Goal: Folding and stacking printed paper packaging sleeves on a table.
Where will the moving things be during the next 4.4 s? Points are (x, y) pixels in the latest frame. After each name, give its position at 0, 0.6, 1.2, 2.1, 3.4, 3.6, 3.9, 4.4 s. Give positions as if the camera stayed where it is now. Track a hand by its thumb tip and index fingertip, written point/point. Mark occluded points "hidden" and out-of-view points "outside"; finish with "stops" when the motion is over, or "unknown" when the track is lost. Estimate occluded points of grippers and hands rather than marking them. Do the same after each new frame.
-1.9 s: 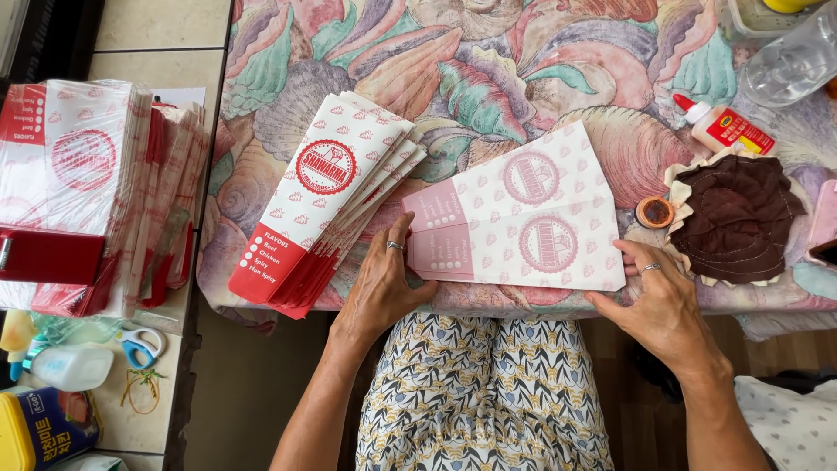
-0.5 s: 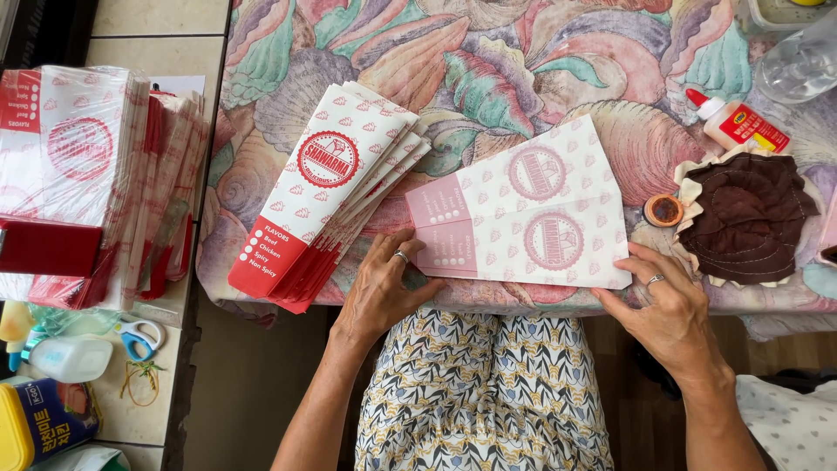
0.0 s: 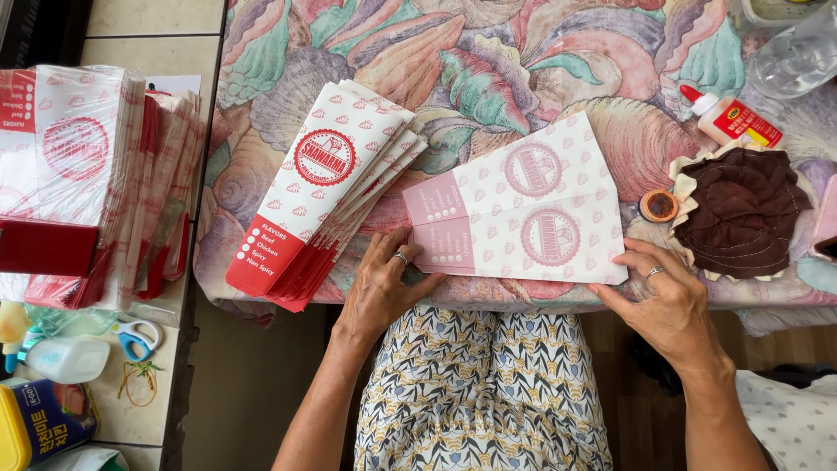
right hand: (596, 283)/(619, 261) (603, 281)/(623, 267) (539, 280)/(542, 272) (502, 271)/(503, 270) (482, 273)/(485, 269) stops

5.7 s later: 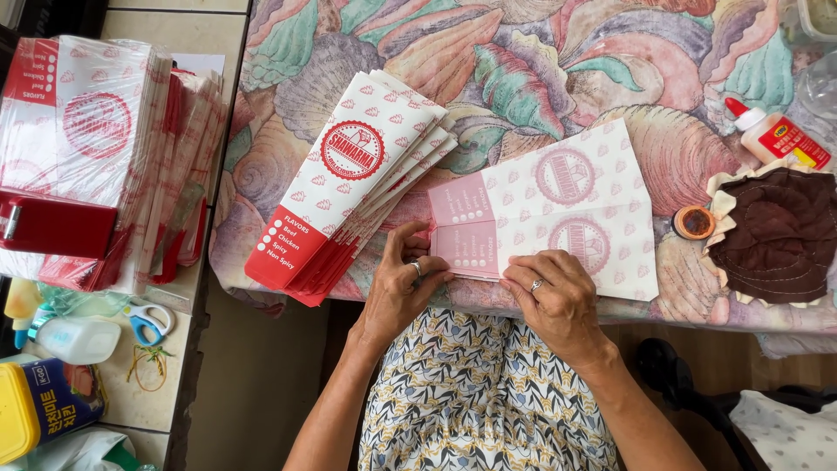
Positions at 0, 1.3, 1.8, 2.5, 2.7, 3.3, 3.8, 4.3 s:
left hand: (451, 271)/(444, 266) (453, 257)/(442, 261) (473, 279)/(472, 283) (501, 321)/(511, 278) (509, 328)/(511, 274) (509, 347)/(532, 274) (504, 348)/(532, 276) (504, 342)/(533, 276)
right hand: (501, 276)/(505, 277) (507, 266)/(509, 265) (509, 267)/(514, 266) (548, 277)/(551, 280) (548, 277)/(551, 277) (552, 284)/(566, 277) (582, 287)/(592, 279) (586, 292)/(609, 286)

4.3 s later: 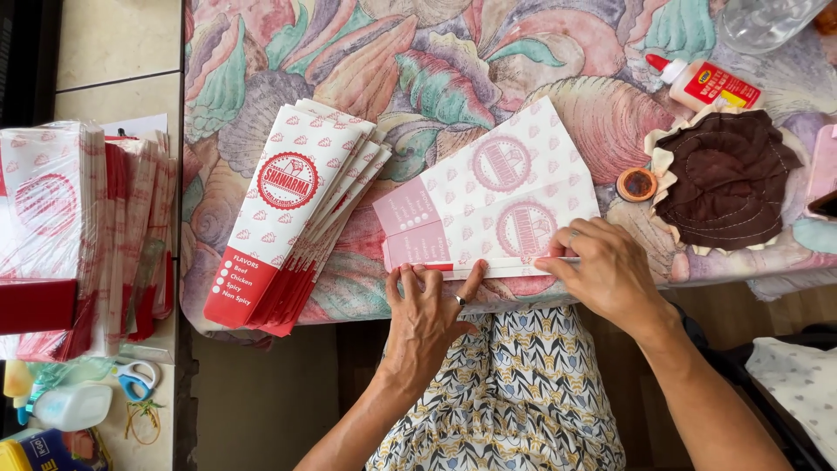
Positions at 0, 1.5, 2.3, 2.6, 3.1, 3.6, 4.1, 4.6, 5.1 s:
small round orange cap: (637, 184) (637, 189) (624, 238) (619, 258) (590, 260) (471, 265) (440, 263) hidden hidden
left hand: (475, 331)/(482, 261) (473, 324)/(483, 262) (471, 319)/(480, 264) (469, 317)/(479, 263) (469, 314)/(480, 262) (463, 299)/(455, 263) (463, 300)/(455, 260) (486, 295)/(472, 268) (383, 269)/(376, 258)
right hand: (540, 268)/(560, 258) (616, 196)/(626, 186) (518, 283)/(517, 267) (596, 267)/(599, 254) (569, 276)/(571, 262) (467, 275)/(455, 258) (436, 268)/(428, 243) (491, 279)/(495, 267) (495, 276)/(496, 268)

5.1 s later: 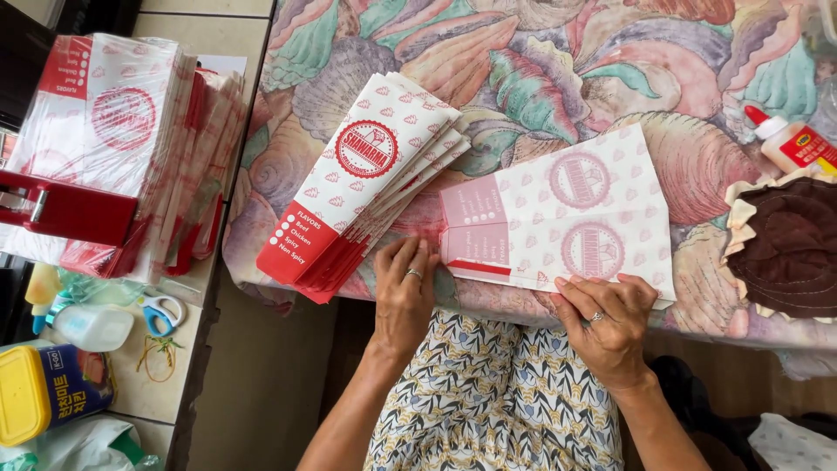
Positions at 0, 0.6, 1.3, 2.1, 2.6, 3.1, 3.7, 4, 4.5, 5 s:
red and white printed paper sleeve: (557, 217) (557, 219) (557, 217) (557, 205) (560, 203) (565, 222) (561, 243) (565, 244) stops
left hand: (444, 258)/(440, 246) (430, 243)/(423, 229) (538, 308)/(541, 289) (551, 296)/(540, 260) (556, 300)/(535, 257) (555, 304)/(536, 259) (549, 294)/(535, 274) (493, 262)/(496, 258) (480, 261)/(485, 264) (479, 261)/(494, 254)
right hand: (555, 290)/(559, 282) (555, 294)/(560, 282) (562, 280)/(566, 281) (553, 266)/(559, 269) (551, 154)/(553, 148) (560, 215)/(564, 210) (541, 262)/(544, 262) (543, 261)/(545, 262) (602, 280)/(599, 277) (638, 285)/(637, 282)

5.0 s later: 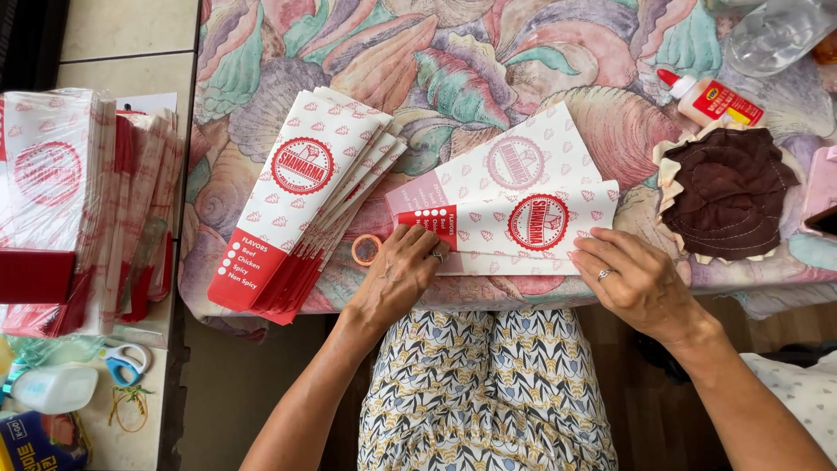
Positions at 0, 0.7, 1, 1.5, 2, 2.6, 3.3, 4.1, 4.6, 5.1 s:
small round orange cap: (368, 250) (368, 250) (368, 250) (368, 250) (368, 250) (374, 249) hidden hidden (624, 191) (595, 266)
left hand: (431, 259)/(443, 250) (434, 263)/(443, 255) (445, 263)/(443, 261) (450, 259)/(476, 244) (511, 315)/(504, 247) (481, 298)/(490, 260) (475, 296)/(509, 257) (505, 311)/(510, 256) stops
right hand: (579, 257)/(576, 254) (576, 249)/(576, 250) (585, 260)/(584, 258) (593, 265)/(581, 263) (556, 276)/(570, 262) (376, 263)/(366, 249) (400, 224)/(384, 213) (435, 222)/(427, 214) (608, 203)/(604, 183) (590, 278)/(585, 256)

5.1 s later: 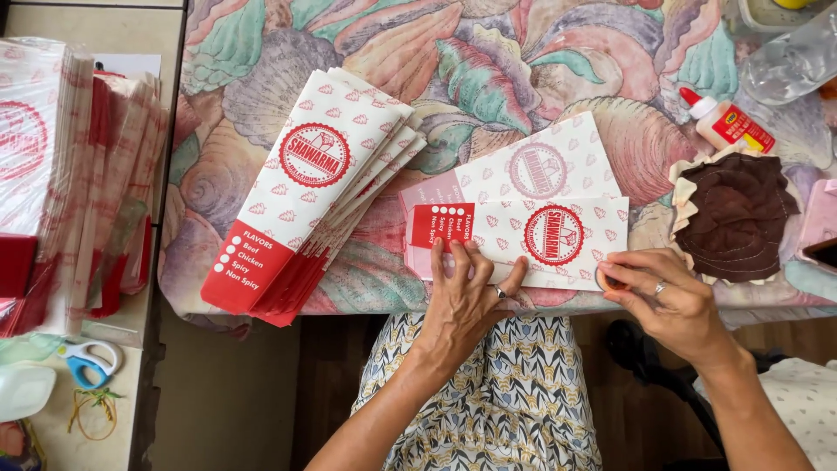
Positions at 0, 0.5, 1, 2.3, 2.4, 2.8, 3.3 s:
red and white printed paper sleeve: (523, 233) (519, 230) (521, 234) (521, 233) (525, 233) (525, 236) (505, 231)
small round orange cap: (612, 276) hidden hidden (571, 198) (648, 201) (663, 212) (656, 212)
left hand: (512, 315)/(524, 260) (511, 312)/(524, 259) (509, 319)/(524, 261) (510, 317)/(522, 259) (518, 318)/(525, 258) (477, 264)/(522, 255) (469, 242)/(509, 227)
right hand: (607, 288)/(606, 266) (470, 227)/(461, 213) (589, 217)/(584, 198) (557, 210)/(556, 197) (626, 211)/(631, 192) (652, 219)/(661, 201) (643, 219)/(656, 198)

